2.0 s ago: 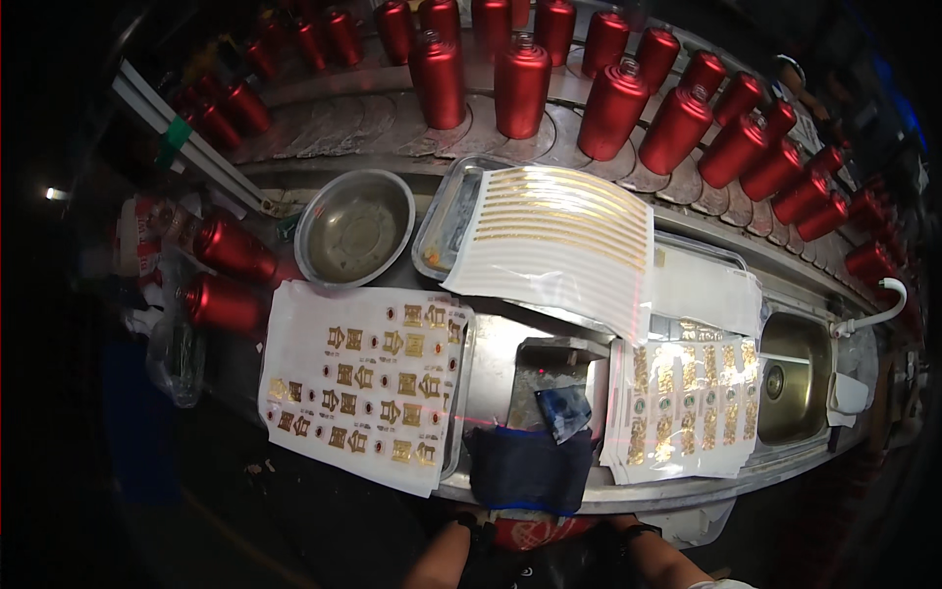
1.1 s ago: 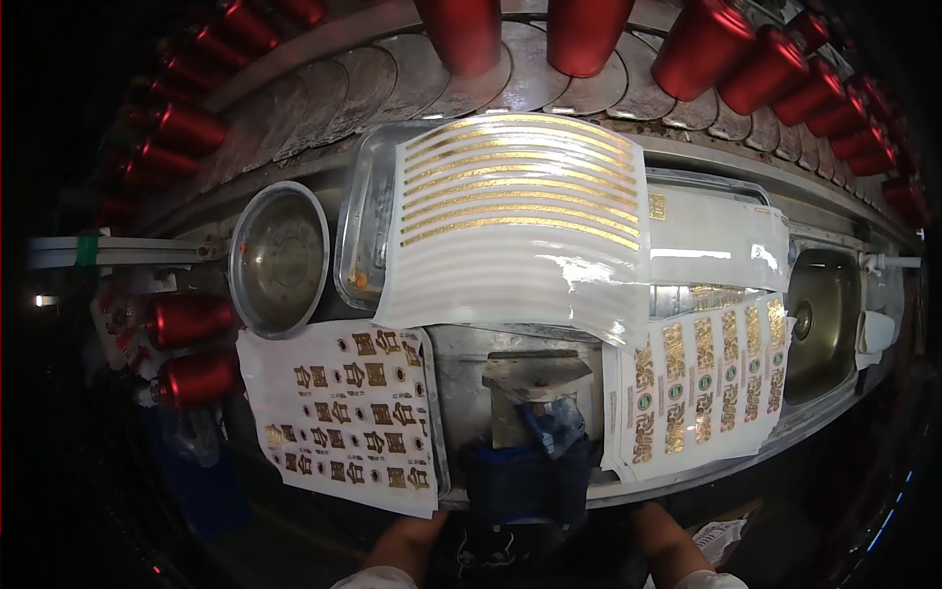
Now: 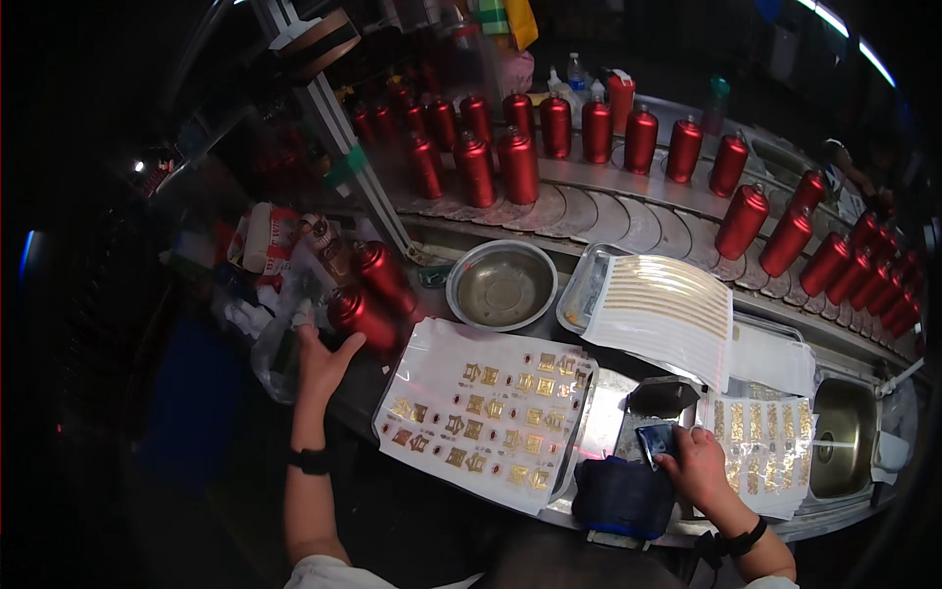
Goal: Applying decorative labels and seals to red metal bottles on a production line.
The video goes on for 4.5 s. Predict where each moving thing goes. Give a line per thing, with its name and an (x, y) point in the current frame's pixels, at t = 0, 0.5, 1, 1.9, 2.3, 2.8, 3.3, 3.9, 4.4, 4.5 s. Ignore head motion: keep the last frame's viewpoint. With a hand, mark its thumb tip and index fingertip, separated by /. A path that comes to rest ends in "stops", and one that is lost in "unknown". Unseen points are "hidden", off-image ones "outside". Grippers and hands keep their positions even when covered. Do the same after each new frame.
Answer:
red metal bottle: (365, 320) (370, 319) (658, 470) (662, 458) (662, 460) (662, 460) (654, 462) stops
blue squeegee card: (658, 443) (645, 432) (742, 485) (738, 479) (737, 477) (728, 484) hidden hidden hidden hidden
gold Chinese character decal: (481, 375) (481, 375) (481, 375) (481, 375) (457, 370) (432, 365) (457, 359) (678, 455) (664, 465) (664, 466)
left hand: (354, 334)/(314, 312) (372, 302)/(331, 277) (646, 430)/(646, 382) (687, 432)/(660, 390) (499, 381)/(490, 368) (424, 339)/(411, 311) (468, 376)/(475, 360) (687, 420)/(706, 390) (661, 409)/(667, 368) (652, 437)/(629, 379)
right hand: (661, 459)/(679, 427) (651, 442)/(671, 415) (745, 453)/(736, 462) (654, 523)/(703, 445) (770, 444)/(746, 452) (750, 457)/(738, 459) (671, 525)/(705, 447) (671, 488)/(702, 426) (673, 484)/(692, 434) (691, 456)/(703, 418)

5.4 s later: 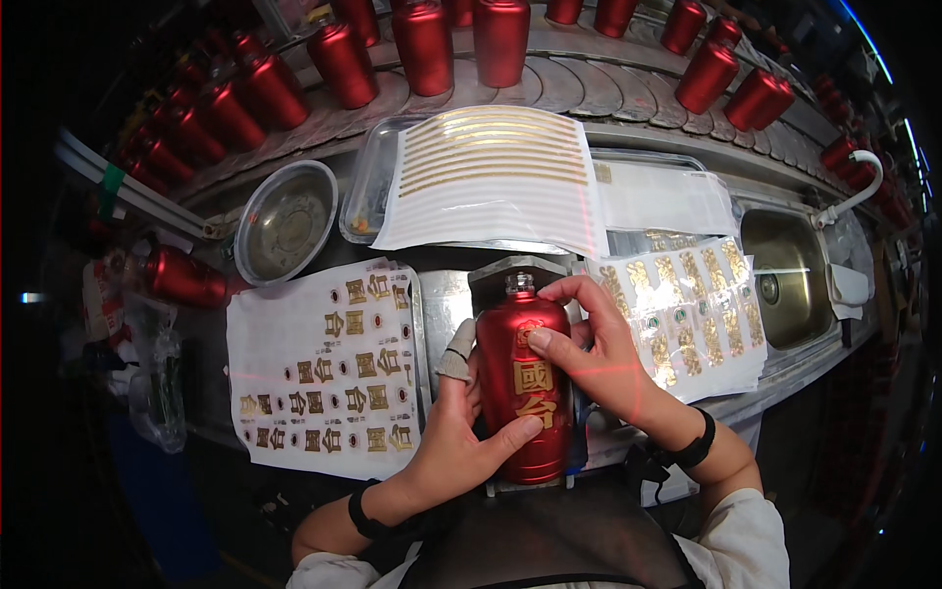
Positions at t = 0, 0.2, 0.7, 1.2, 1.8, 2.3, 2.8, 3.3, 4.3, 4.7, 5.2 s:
blue squeegee card: hidden hidden hidden (594, 459) (595, 460) (556, 415) (586, 282) (539, 467) (617, 395) (574, 422) (574, 418)
right hand: (532, 338)/(545, 300) (530, 338)/(545, 300) (542, 336)/(549, 299) (553, 408)/(565, 328) (551, 426)/(566, 335) (555, 430)/(555, 395) (573, 296)/(580, 262) (554, 497)/(550, 499) (607, 395)/(618, 373) (561, 430)/(572, 398) (568, 427)/(576, 392)

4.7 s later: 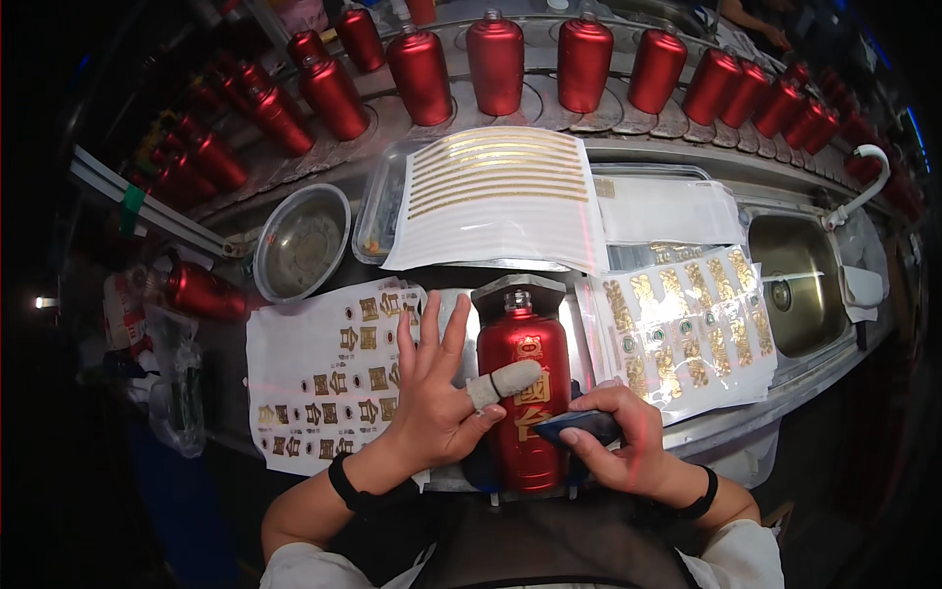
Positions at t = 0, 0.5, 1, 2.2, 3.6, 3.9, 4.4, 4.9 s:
blue squeegee card: (577, 427) (577, 423) (510, 386) (769, 359) hidden hidden hidden hidden
gold band label with green seal: (754, 302) (754, 302) (754, 302) (751, 300) (530, 456) stops
left hand: (511, 410)/(520, 368) (519, 368)/(523, 331) (461, 433)/(462, 378) (523, 436)/(484, 366) (459, 455)/(449, 400) (464, 459)/(456, 403) (511, 454)/(478, 368) (492, 452)/(459, 371)
right hand: (565, 434)/(575, 404) (571, 432)/(579, 398) (526, 421)/(510, 417) (769, 322)/(773, 325) (590, 442)/(598, 440) (586, 441)/(592, 439) (545, 474)/(585, 398) (576, 448)/(585, 414)

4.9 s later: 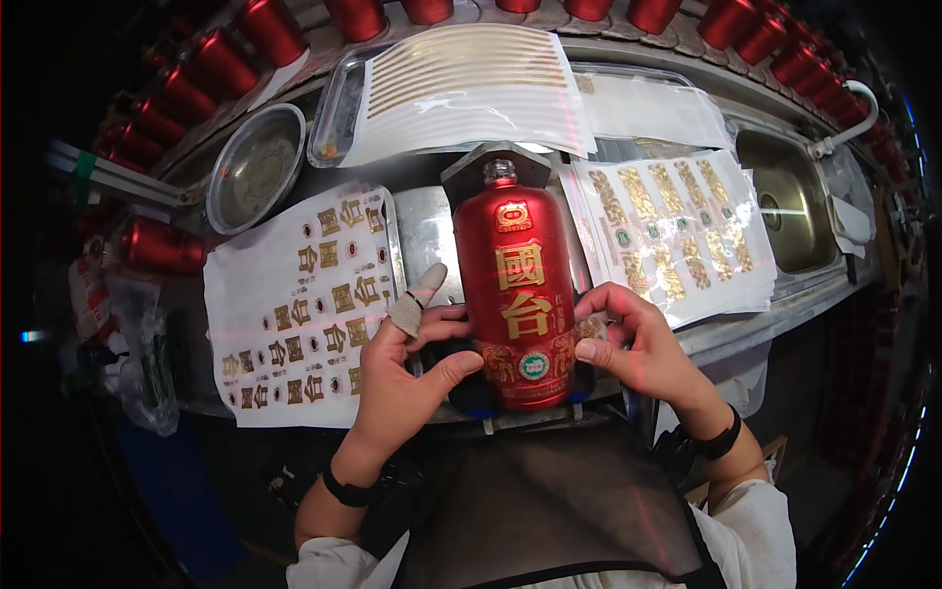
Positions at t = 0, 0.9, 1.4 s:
left hand: (482, 363)/(436, 273) (454, 362)/(428, 288) (429, 375)/(406, 306)
right hand: (575, 352)/(580, 314) (623, 352)/(628, 347) (611, 346)/(614, 343)

